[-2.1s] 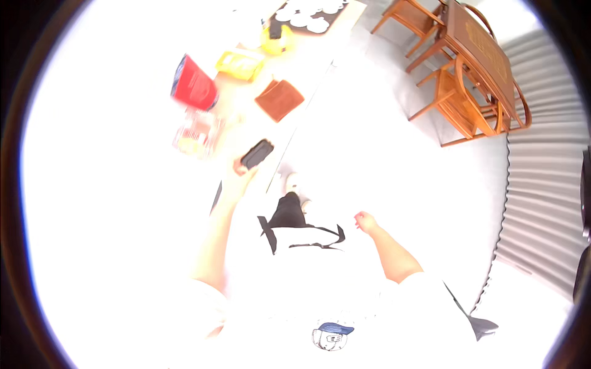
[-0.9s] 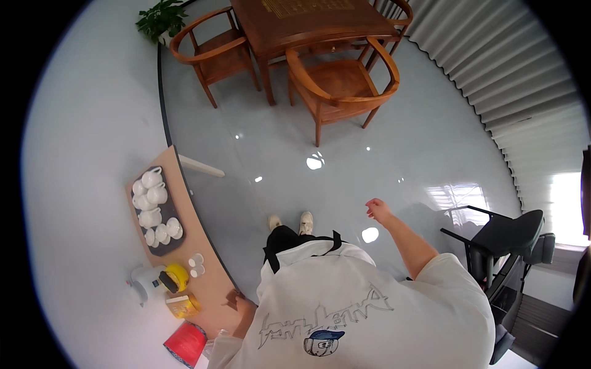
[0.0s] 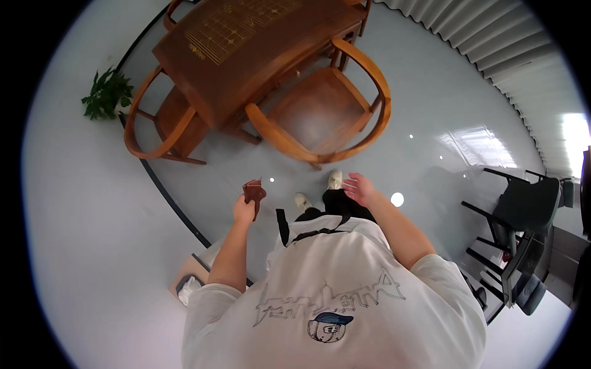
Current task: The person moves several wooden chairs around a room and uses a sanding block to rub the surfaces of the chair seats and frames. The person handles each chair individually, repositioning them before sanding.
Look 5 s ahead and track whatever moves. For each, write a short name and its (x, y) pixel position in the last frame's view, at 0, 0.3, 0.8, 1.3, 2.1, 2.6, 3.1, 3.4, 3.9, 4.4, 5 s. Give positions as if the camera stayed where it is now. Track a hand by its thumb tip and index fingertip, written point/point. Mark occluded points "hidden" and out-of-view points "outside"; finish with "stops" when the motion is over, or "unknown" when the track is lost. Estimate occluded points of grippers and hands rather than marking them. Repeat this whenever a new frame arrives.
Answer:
brown cloth: (254, 195) (244, 165) (222, 80) (211, 67) stops
wooden armchair with curved back: (319, 113) (318, 125) (322, 125) (316, 121) (334, 109) (359, 124) (365, 133) (371, 135) (398, 105) (422, 75) (451, 62)
left hand: (252, 201)/(251, 195) (233, 169)/(231, 164) (237, 121)/(232, 101) (243, 116)/(259, 109) (301, 126)/(320, 111) (334, 125)/(349, 111) (317, 70)/(313, 58) (326, 74)/(321, 71) (361, 48)/(357, 47) (395, 35)/(387, 31) (424, 30)/(416, 28)
right hand: (350, 174)/(346, 175) (356, 155)/(353, 160) (356, 164)/(356, 169) (305, 181)/(306, 181) (336, 131)/(328, 130) (391, 154)/(385, 153) (417, 158)/(410, 161) (428, 161)/(416, 163) (447, 142)/(435, 143) (471, 113)/(462, 117) (489, 86)/(485, 93)

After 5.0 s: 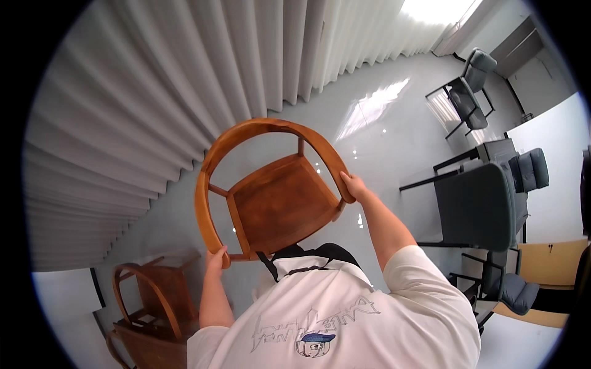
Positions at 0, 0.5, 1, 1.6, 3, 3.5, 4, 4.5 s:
wooden armchair with curved back: (279, 198) (282, 152) (287, 114) (293, 117) (255, 132) stops
wooden armchair with curved back: (159, 293) (159, 293) (159, 293) (159, 293) (159, 293) (159, 293) (147, 308) (153, 305)
left hand: (225, 246)/(220, 246) (232, 202)/(223, 203) (249, 161)/(243, 166) (270, 182)/(264, 188) (298, 326)/(301, 326) (254, 314)/(257, 315) (188, 322)/(184, 324) (197, 338)/(185, 329)
right hand: (341, 173)/(343, 178) (342, 138)/(343, 146) (340, 99)/(343, 103) (355, 125)/(360, 128) (221, 247)/(210, 245) (194, 222)/(197, 220) (190, 252)/(195, 251) (195, 282)/(198, 280)

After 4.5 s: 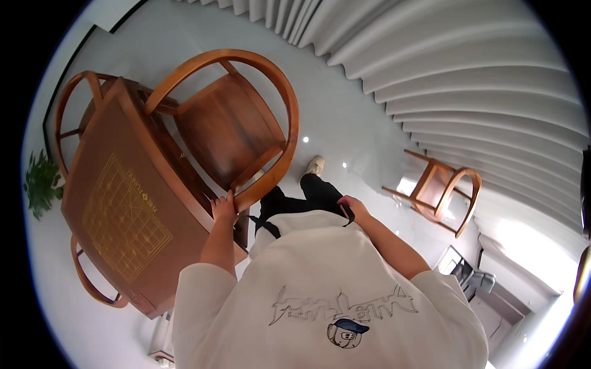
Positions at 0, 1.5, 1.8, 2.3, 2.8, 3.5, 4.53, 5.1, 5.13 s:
wooden armchair with curved back: (229, 129) (253, 79) (270, 84) (286, 90) (341, 110) (380, 139) (372, 142) (364, 143) (363, 143)
left hand: (234, 215)/(228, 191) (181, 105)/(173, 90) (183, 96)/(173, 88) (201, 81)/(194, 78) (278, 95)/(267, 85) (354, 101)/(341, 92) (336, 126)/(318, 120) stops
right hand: (340, 204)/(339, 202) (320, 56)/(307, 72) (341, 64)/(336, 80) (358, 114)/(353, 127) (393, 169)/(389, 172) (414, 192)/(411, 200) (414, 186)/(412, 191) (412, 207)/(404, 205) (409, 210)/(402, 208)

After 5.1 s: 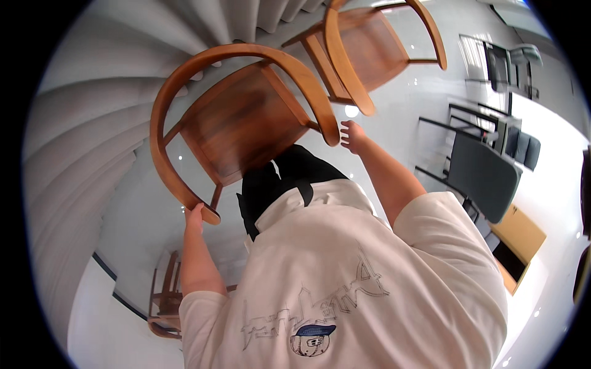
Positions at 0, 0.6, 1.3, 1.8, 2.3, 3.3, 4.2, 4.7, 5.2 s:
wooden armchair with curved back: (242, 123) (254, 121) (259, 121) (252, 119) (174, 192) stops
wooden armchair with curved back: (164, 303) (164, 303) (164, 303) (164, 303) (164, 303) (164, 303) (164, 303) (180, 305) (170, 313)
left hand: (201, 202)/(193, 202) (206, 210)/(197, 208) (211, 203)/(196, 195) (210, 207)/(205, 204) (253, 243)/(254, 239) (246, 265)/(249, 262) (167, 306)/(167, 310) (175, 304)/(177, 305) (152, 315)/(157, 315)
right hand: (345, 123)/(340, 123) (331, 138)/(320, 135) (328, 140)/(324, 142) (324, 144)/(323, 144) (325, 154)/(324, 151) (191, 193)/(196, 194) (124, 269)/(126, 266) (119, 278)/(120, 274) (148, 317)/(149, 310)

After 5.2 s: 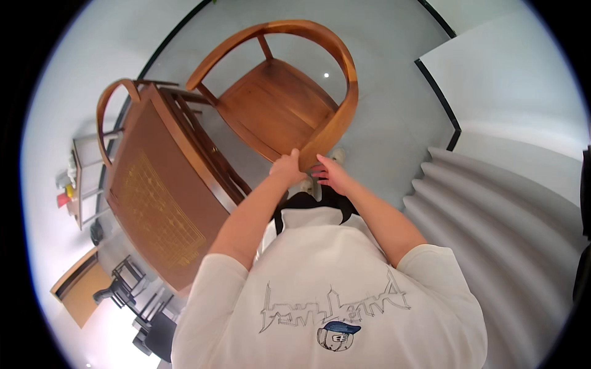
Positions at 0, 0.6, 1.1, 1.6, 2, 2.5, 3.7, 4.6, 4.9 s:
wooden armchair with curved back: (277, 103) (287, 76) (289, 67) (284, 71) (292, 68) (314, 75) (193, 292) (255, 313) (271, 320)
left hand: (303, 177)/(294, 158) (259, 121)/(251, 103) (204, 38)/(194, 38) (226, 25)/(222, 22) (235, 15)/(236, 12) (222, 22)/(231, 13) (237, 271)/(281, 269) (331, 310)/(347, 307) (330, 285)/(344, 277)
right hand: (319, 158)/(315, 163) (326, 97)/(336, 97) (324, 76)/(333, 80) (313, 79)/(324, 86) (301, 90)/(318, 98) (321, 162)/(315, 141) (110, 247)/(123, 235) (187, 290)/(198, 280) (214, 324)/(219, 311)

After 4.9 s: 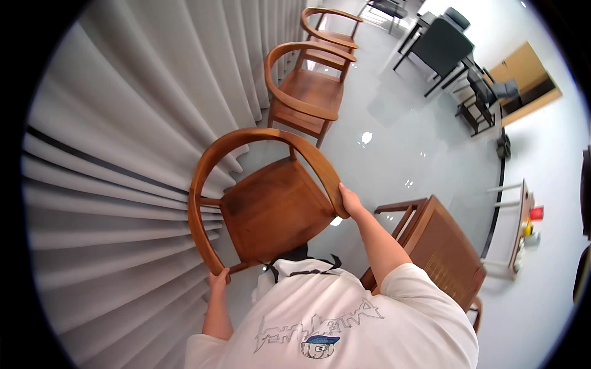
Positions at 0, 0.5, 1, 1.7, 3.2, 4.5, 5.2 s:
wooden armchair with curved back: (272, 205) (252, 180) (257, 170) (262, 169) (278, 144) (278, 144) hidden
left hand: (226, 268)/(218, 268) (242, 259)/(236, 266) (269, 264)/(262, 280) (279, 261)/(271, 270) (325, 169)/(323, 171) (460, 175)/(458, 175) (452, 149)/(449, 147)
right hand: (342, 184)/(336, 191) (315, 144)/(318, 156) (316, 144)/(317, 154) (327, 160)/(331, 160) (406, 204)/(403, 206) (463, 208)/(459, 209) (463, 278)/(459, 284)

